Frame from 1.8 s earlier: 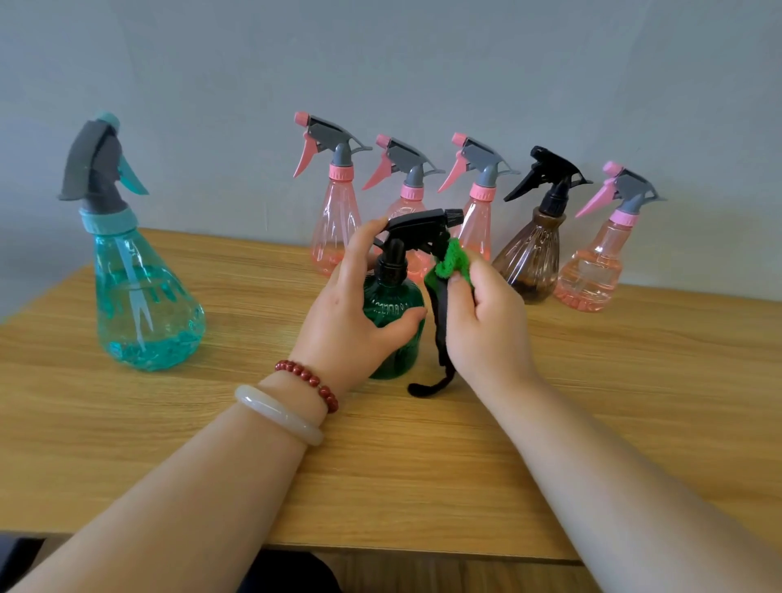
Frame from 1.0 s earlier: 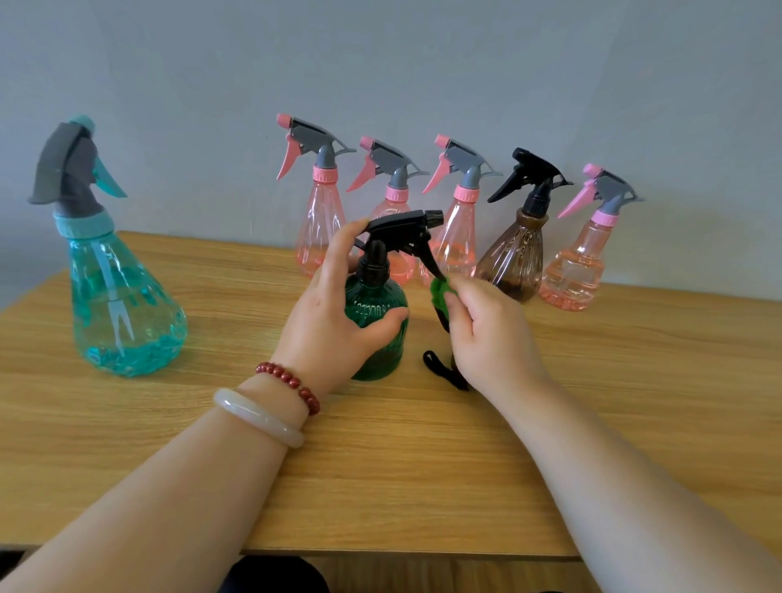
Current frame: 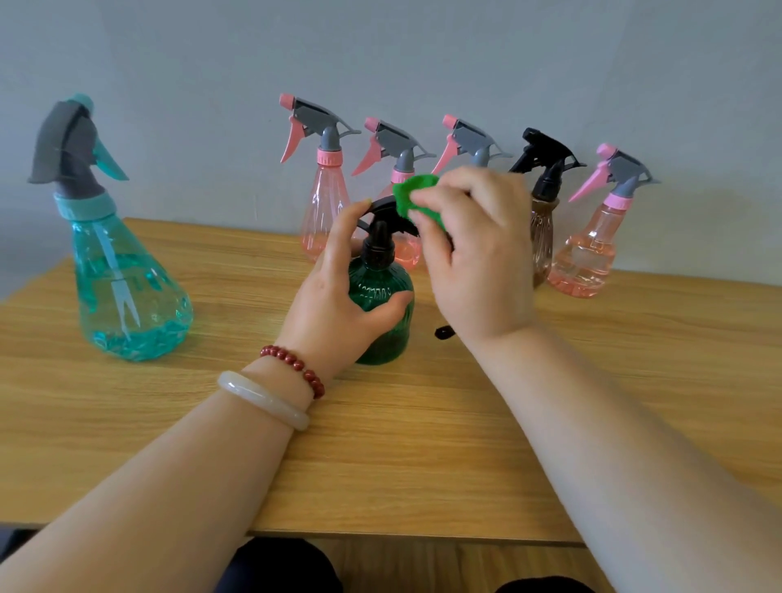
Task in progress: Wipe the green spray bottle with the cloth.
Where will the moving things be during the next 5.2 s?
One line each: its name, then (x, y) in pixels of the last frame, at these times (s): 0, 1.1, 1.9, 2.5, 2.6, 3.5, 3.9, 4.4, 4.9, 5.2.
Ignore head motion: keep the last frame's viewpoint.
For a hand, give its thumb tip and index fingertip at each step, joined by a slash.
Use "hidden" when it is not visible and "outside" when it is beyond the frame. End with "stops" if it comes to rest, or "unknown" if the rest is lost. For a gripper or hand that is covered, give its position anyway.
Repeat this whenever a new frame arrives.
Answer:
green and dark gray cloth: (419, 202) (376, 245) (417, 252) (432, 261) (429, 252) (448, 277) (386, 266) (398, 271) (421, 303) (423, 311)
left hand: (408, 295)/(377, 201) (406, 293)/(372, 199) (403, 303)/(376, 203) (404, 304)/(377, 204) (403, 303)/(377, 205) (402, 312)/(326, 194) (404, 314)/(377, 246) (405, 315)/(373, 240) (404, 314)/(380, 246) (413, 322)/(371, 246)
right hand: (429, 196)/(428, 189) (390, 246)/(378, 240) (424, 222)/(418, 219) (442, 218)/(435, 214) (445, 201)/(438, 198) (460, 229)/(457, 217) (397, 260)/(387, 255) (408, 261)/(396, 252) (429, 281)/(420, 272) (438, 278)/(433, 269)

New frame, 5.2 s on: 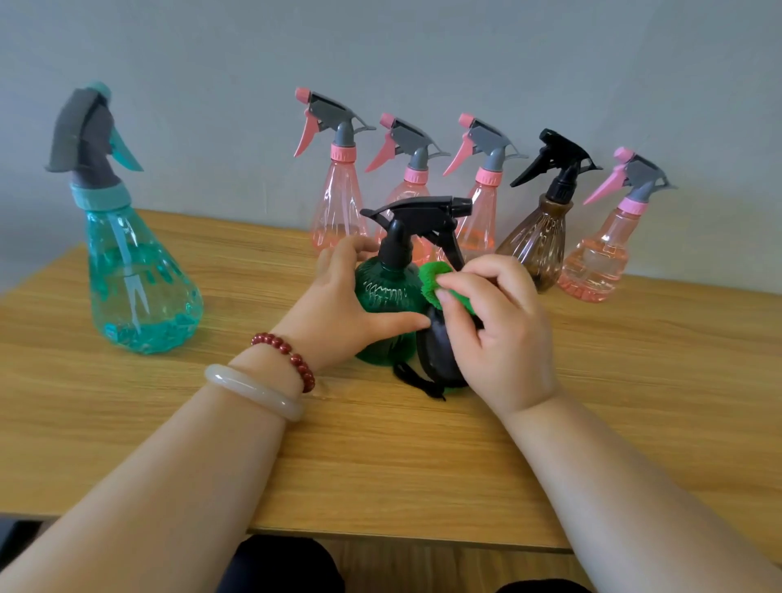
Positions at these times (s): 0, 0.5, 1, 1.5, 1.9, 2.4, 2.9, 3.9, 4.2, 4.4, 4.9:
dark green spray bottle with black trigger: (390, 287) (377, 276) (402, 289) (399, 289) (398, 290) (401, 291) (400, 289) (391, 268) stops
green and dark gray cloth: (437, 312) (525, 337) (449, 302) (446, 312) (446, 306) (436, 279) (434, 275) (433, 267) (421, 267) (428, 266) (420, 268)
left hand: (427, 322)/(385, 244) (385, 295)/(364, 235) (434, 316)/(404, 250) (431, 316)/(406, 255) (434, 320)/(406, 250) (442, 322)/(408, 257) (415, 316)/(418, 258) (428, 300)/(394, 241) (427, 302)/(396, 243) (427, 295)/(394, 241) (426, 293)/(400, 241)
right hand: (454, 278)/(448, 270) (505, 262)/(495, 260) (435, 242)/(434, 236) (430, 258)/(431, 250) (429, 249)/(425, 242) (431, 252)/(430, 244) (434, 253)/(429, 245) (427, 273)/(418, 241) (439, 261)/(417, 244) (442, 265)/(421, 244) (445, 266)/(416, 242)

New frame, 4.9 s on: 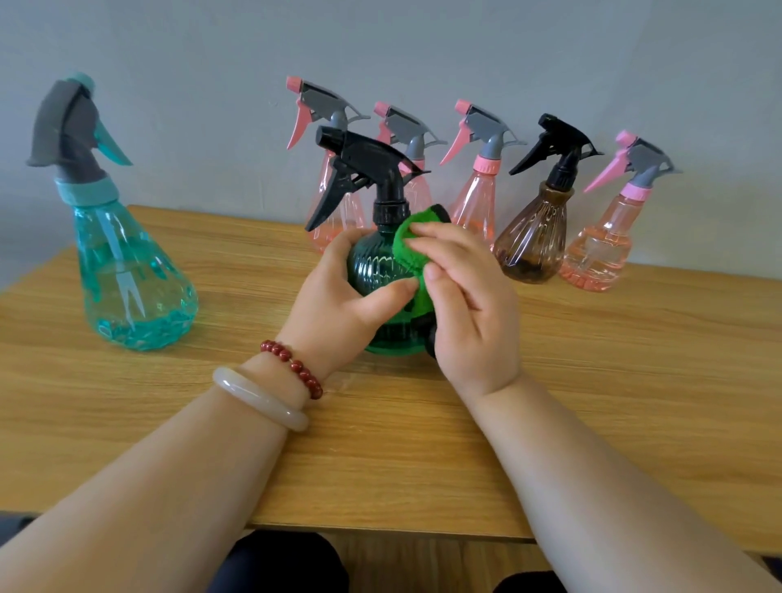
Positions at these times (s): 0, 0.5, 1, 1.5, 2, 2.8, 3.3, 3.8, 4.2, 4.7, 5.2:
dark green spray bottle with black trigger: (381, 258) (381, 256) (402, 240) (385, 246) (372, 246) (381, 244) (379, 246) (373, 242) (402, 248) (379, 247) (381, 250)
green and dark gray cloth: (415, 259) (415, 261) (441, 256) (420, 261) (402, 267) (402, 256) (406, 272) (402, 275) (442, 268) (405, 261) (412, 270)
left hand: (421, 285)/(394, 232) (415, 279)/(394, 234) (412, 264)/(395, 227) (409, 264)/(393, 231) (402, 260)/(390, 231) (381, 225)/(383, 215) (406, 252)/(394, 226) (399, 243)/(392, 230) (399, 246)/(392, 228) (413, 262)/(383, 213) (415, 251)/(389, 222)
right hand: (441, 256)/(411, 232) (434, 250)/(408, 223) (447, 239)/(435, 210) (431, 244)/(411, 215) (420, 255)/(396, 223) (402, 259)/(395, 212) (416, 257)/(404, 209) (410, 259)/(397, 210) (445, 243)/(421, 215) (411, 253)/(408, 204) (420, 249)/(413, 202)

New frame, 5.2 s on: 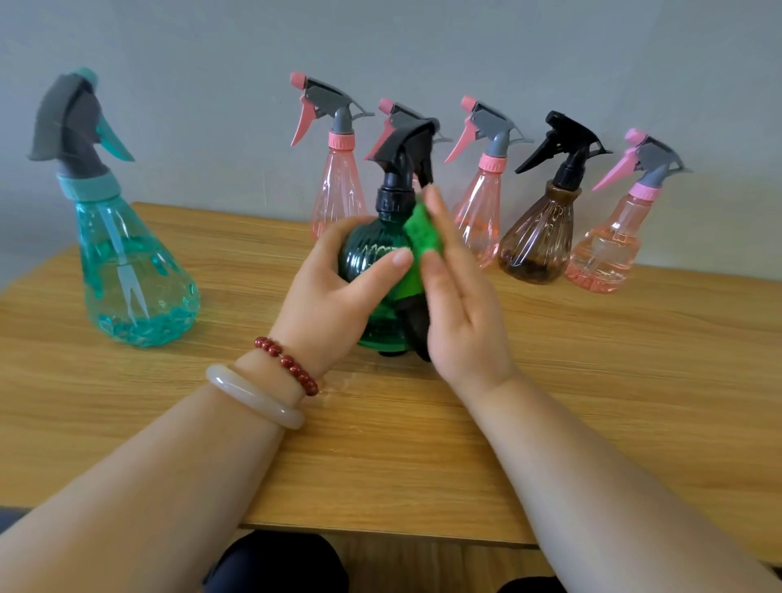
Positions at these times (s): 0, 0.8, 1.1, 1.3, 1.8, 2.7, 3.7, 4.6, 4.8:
dark green spray bottle with black trigger: (384, 248) (396, 249) (404, 248) (390, 249) (390, 251) (393, 236) (352, 228) (336, 225) (338, 224)
green and dark gray cloth: (415, 269) (440, 257) (443, 251) (422, 253) (426, 256) (440, 260) (426, 331) (434, 349) (435, 324)
left hand: (418, 250)/(392, 220) (385, 240)/(385, 227) (392, 239)/(398, 236) (416, 235)/(397, 236) (393, 237)/(400, 236) (365, 203)/(371, 219) (367, 216)/(341, 213) (341, 208)/(326, 217) (341, 209)/(330, 219)
right hand: (423, 248)/(417, 201) (417, 256)/(404, 224) (420, 240)/(412, 228) (411, 249)/(414, 208) (417, 250)/(406, 217) (393, 256)/(412, 220) (418, 300)/(414, 274) (424, 380)/(404, 328) (447, 314)/(413, 300)

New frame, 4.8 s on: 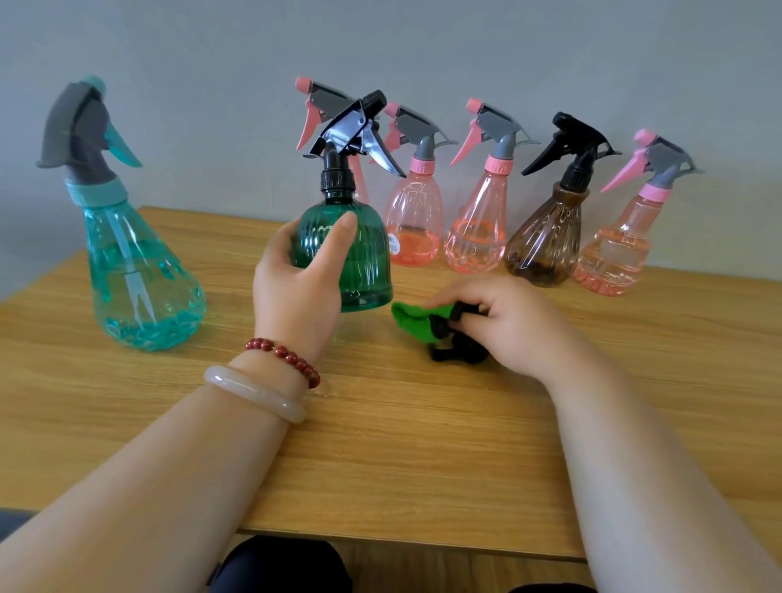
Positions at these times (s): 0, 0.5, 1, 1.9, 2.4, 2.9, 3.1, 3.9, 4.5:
dark green spray bottle with black trigger: (342, 227) (376, 238) (380, 241) (367, 229) (366, 229) (397, 242) (380, 231) (418, 245) (380, 233)
green and dark gray cloth: (440, 328) (449, 299) (432, 268) (393, 284) (393, 287) (441, 260) (420, 284) (467, 246) (397, 255)
left hand: (345, 213)/(334, 222) (376, 228)/(374, 234) (387, 230)/(379, 230) (351, 219)/(374, 244) (350, 226)/(371, 241) (403, 249)/(398, 241) (377, 238)/(397, 239) (405, 250)/(414, 240) (380, 212)/(393, 218)
right hand: (452, 317)/(417, 304) (472, 275)/(439, 255) (443, 256)/(427, 231) (391, 285)/(379, 273) (397, 286)/(382, 274) (438, 264)/(431, 244) (421, 280)/(406, 267) (464, 238)/(451, 213) (382, 292)/(365, 257)

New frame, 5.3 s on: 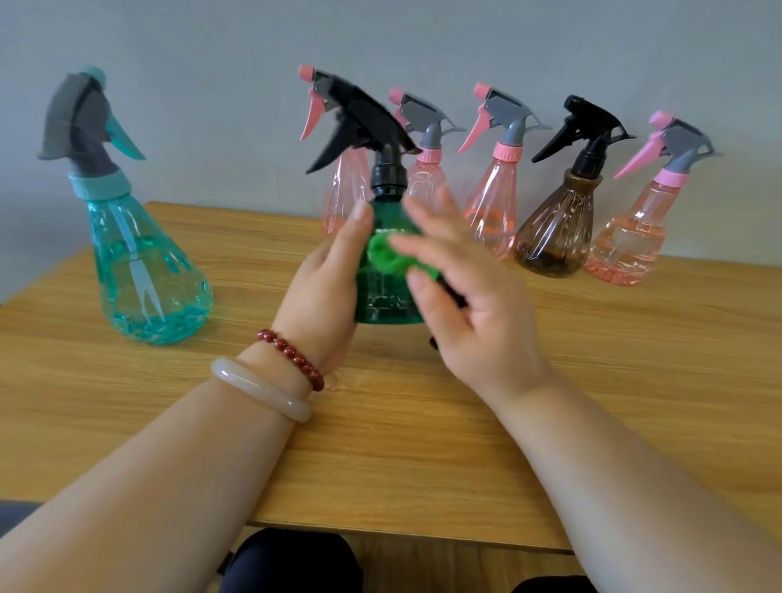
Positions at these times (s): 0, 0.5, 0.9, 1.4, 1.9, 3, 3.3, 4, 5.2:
dark green spray bottle with black trigger: (389, 224) (386, 224) (419, 244) (421, 243) (399, 232) (405, 244) (436, 266) (442, 263) (416, 254)
green and dark gray cloth: (393, 256) (386, 283) (460, 231) (465, 232) (458, 256) (431, 245) (466, 235) (475, 225) (465, 240)
left hand: (382, 204)/(403, 225) (378, 210)/(398, 229) (391, 219)/(435, 236) (387, 221)/(440, 233) (391, 209)/(395, 216) (398, 258)/(409, 236) (426, 255)/(441, 256) (434, 237)/(460, 246) (424, 232)/(419, 245)
right hand: (408, 267)/(389, 241) (397, 291)/(372, 281) (468, 240)/(452, 199) (473, 231)/(457, 199) (427, 251)/(442, 204) (427, 261)/(409, 245) (480, 233)/(459, 217) (492, 228)/(482, 193) (460, 240)/(452, 208)

